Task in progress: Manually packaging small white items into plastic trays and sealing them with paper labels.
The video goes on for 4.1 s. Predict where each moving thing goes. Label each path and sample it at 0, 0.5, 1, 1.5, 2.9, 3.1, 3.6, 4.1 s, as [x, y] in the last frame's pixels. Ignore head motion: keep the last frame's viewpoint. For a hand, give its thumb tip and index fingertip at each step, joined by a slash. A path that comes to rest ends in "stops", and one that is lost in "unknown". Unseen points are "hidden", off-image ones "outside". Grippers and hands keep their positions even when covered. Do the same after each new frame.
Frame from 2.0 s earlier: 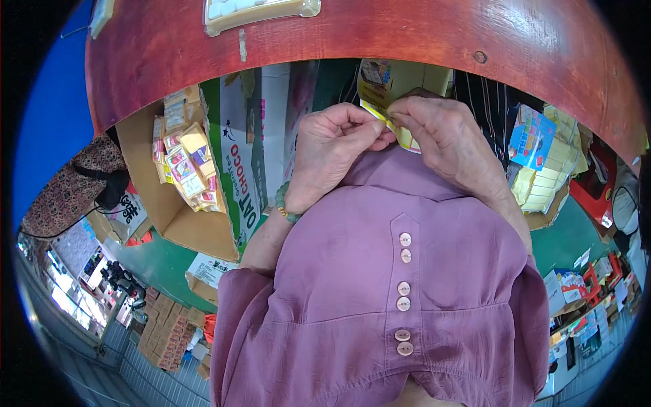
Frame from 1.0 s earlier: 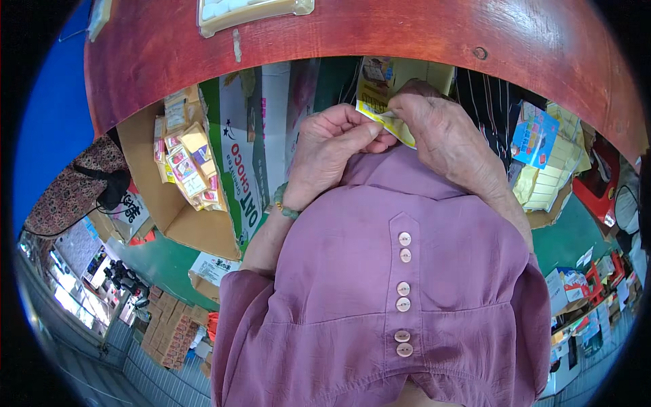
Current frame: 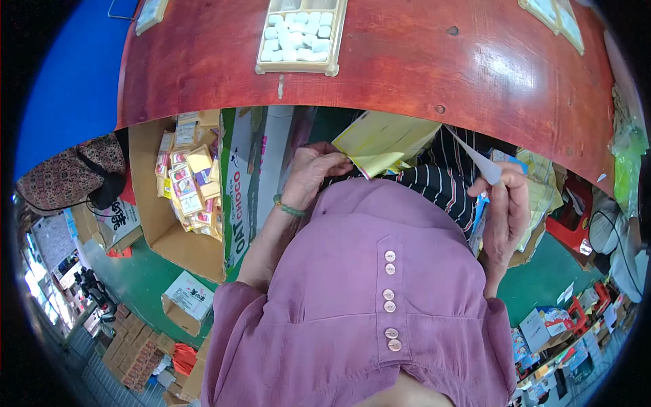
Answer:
yellow paper label: [474, 156] [477, 160] [474, 190] [332, 200] [308, 16] [312, 0] stops
left hand: [343, 154]/[344, 154] [335, 143]/[338, 141] [320, 171]/[323, 171] [339, 225]/[348, 211] [246, 16]/[241, 31] [257, 2]/[253, 13] [263, 2]/[259, 6] [271, 3]/[263, 8]
right hand: [498, 183]/[488, 177] [520, 204]/[512, 199] [531, 211]/[522, 211] [362, 239]/[353, 226] [392, 23]/[398, 37] [387, 5]/[392, 19] [380, 4]/[389, 19] [384, 1]/[387, 17]

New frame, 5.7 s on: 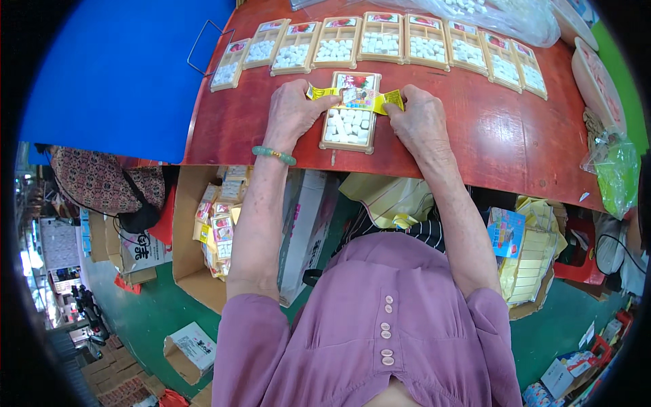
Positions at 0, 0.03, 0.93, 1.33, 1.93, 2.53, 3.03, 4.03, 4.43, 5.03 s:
yellow paper label: [356, 99] [355, 101] [340, 150] [348, 158] [387, 203] [398, 210] [403, 189] [417, 260] [423, 282] [425, 281]
beige plastic tray of white pieces: [352, 112] [351, 114] [344, 163] [349, 170] [394, 210] [398, 215] [397, 193] [452, 274] [444, 294] [440, 284]
left hand: [336, 103]/[307, 109] [336, 105]/[307, 111] [321, 158]/[312, 158] [325, 167]/[316, 161] [370, 200]/[360, 175] [386, 209]/[375, 188] [388, 185]/[378, 167] [415, 268]/[412, 255] [414, 288]/[415, 267] [429, 286]/[460, 238]
right hand: [387, 106]/[402, 102] [388, 107]/[402, 104] [382, 142]/[396, 137] [393, 150]/[407, 148] [409, 207]/[396, 205] [420, 216]/[415, 207] [452, 204]/[450, 193] [459, 269]/[442, 259] [451, 284]/[438, 279] [435, 291]/[441, 277]

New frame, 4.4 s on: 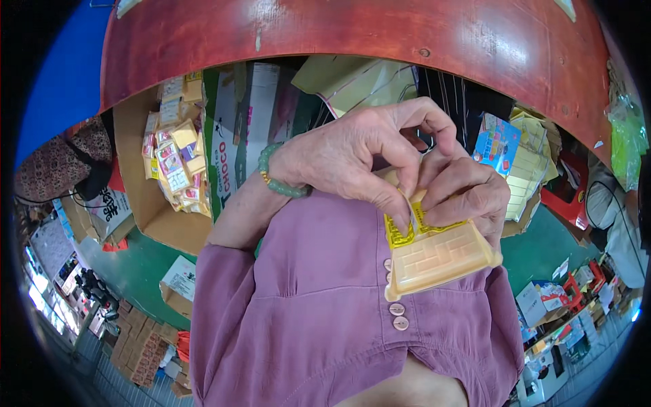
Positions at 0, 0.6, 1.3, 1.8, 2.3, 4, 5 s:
yellow paper label: [409, 226] [410, 219] [401, 209] [385, 205] hidden hidden hidden
label backing sheet: [358, 83] [358, 83] [358, 83] [358, 83] [358, 83] [331, 99] [379, 88]
beige plastic tray of white pieces: [437, 244] [441, 231] [444, 227] [427, 195] [151, 159] stops
blue paper label: hidden hidden hidden hidden hidden [390, 107] [445, 112]
left hand: [395, 236]/[397, 202] [417, 228]/[459, 157] [418, 204]/[450, 162] [422, 174]/[441, 155] [137, 181]/[111, 186] [245, 88]/[250, 78] [276, 65]/[254, 41]
right hand: [450, 233]/[430, 221] [426, 241]/[434, 218] [432, 248]/[424, 216] [415, 238]/[407, 214] [440, 122]/[450, 101] [419, 73]/[421, 62] [501, 96]/[492, 102]

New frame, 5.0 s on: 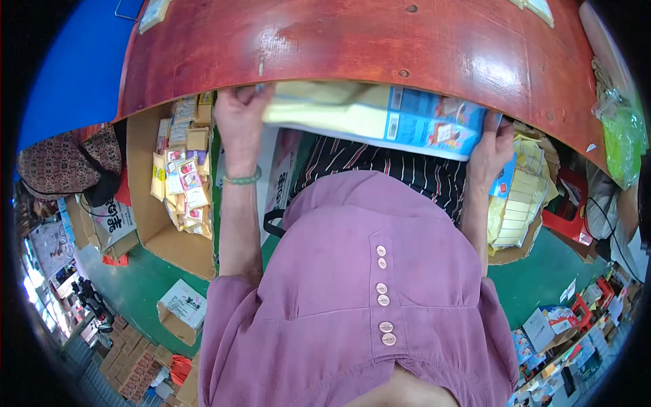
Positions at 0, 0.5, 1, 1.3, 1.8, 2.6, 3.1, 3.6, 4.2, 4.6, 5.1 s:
label backing sheet: [371, 115] [368, 123] [344, 121] [346, 118] [333, 120] [350, 121] [348, 124] [350, 118] [365, 121] [367, 119] [372, 116]
blue paper label: [432, 132] [412, 143] [390, 136] [387, 128] hidden hidden [379, 131] [388, 126] [388, 132] [392, 132] [404, 132]
left hand: [276, 93]/[258, 71] [278, 120]/[287, 115] [309, 129]/[333, 123] [313, 111]/[326, 102] [338, 106]/[342, 99] [365, 110]/[374, 103] [342, 114]/[351, 105] [347, 120]/[360, 116] [356, 135]/[365, 128] [373, 136]/[378, 131] [386, 139]/[390, 139]
right hand: [487, 113]/[480, 120] [452, 120]/[453, 127] [442, 111]/[439, 120] [426, 105]/[428, 102] [396, 115]/[398, 102] [400, 116]/[400, 102] [404, 150]/[398, 135] [405, 140]/[399, 140] [392, 150]/[393, 142] [391, 155]/[394, 145] [398, 151]/[401, 148]

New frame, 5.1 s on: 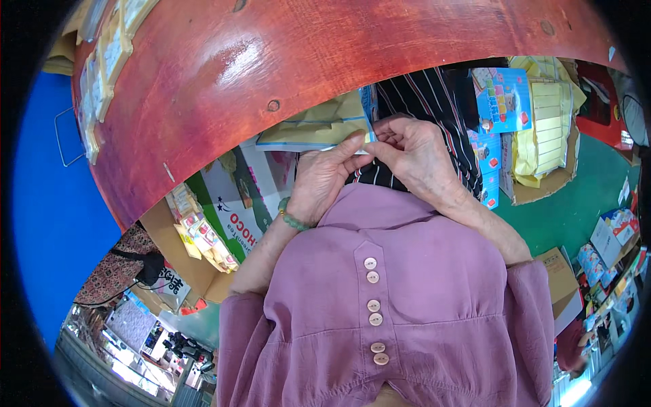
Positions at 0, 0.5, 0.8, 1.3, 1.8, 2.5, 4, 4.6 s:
label backing sheet: [320, 122] [325, 120] [325, 120] [325, 120] [311, 127] [301, 139] [277, 172] [277, 172]
blue paper label: [369, 117] [375, 117] [378, 119] [378, 121] [378, 125] [452, 127] [517, 143] [340, 186]
left hand: [351, 137]/[359, 130] [361, 133]/[368, 125] [363, 134]/[369, 127] [361, 133]/[368, 124] [338, 141]/[337, 123] [296, 152]/[281, 137] [406, 206]/[414, 192] [343, 202]/[332, 216]
right hand: [370, 146]/[373, 138] [377, 142]/[375, 136] [381, 140]/[379, 138] [389, 143]/[383, 133] [394, 135]/[392, 139] [504, 152]/[498, 151] [544, 188]/[550, 188] [374, 239]/[378, 204]

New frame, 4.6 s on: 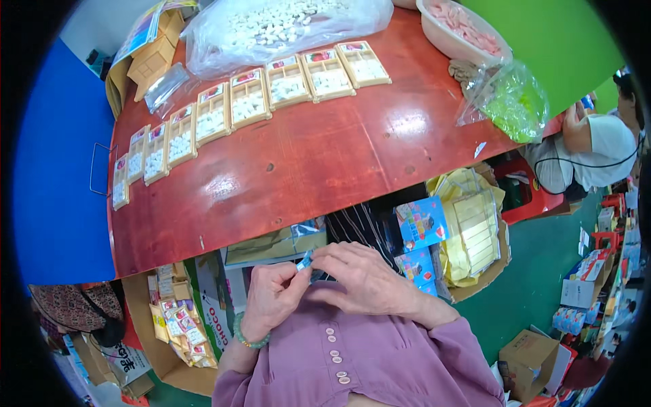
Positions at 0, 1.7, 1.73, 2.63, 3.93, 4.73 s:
blue paper label: [306, 260] [236, 253] [236, 255] [240, 250] [315, 159] [316, 156]
beige plastic tray of white pieces: [363, 63] [332, 167] [326, 169] [305, 171] stops
left hand: [307, 271]/[300, 283] [206, 275]/[219, 276] [205, 275]/[218, 276] [183, 277]/[195, 277] [283, 171]/[283, 178] [284, 168]/[284, 174]
right hand: [323, 287]/[324, 264] [326, 139]/[324, 124] [319, 139]/[318, 125] [282, 208]/[273, 206] [343, 142]/[350, 135] [342, 140]/[351, 134]

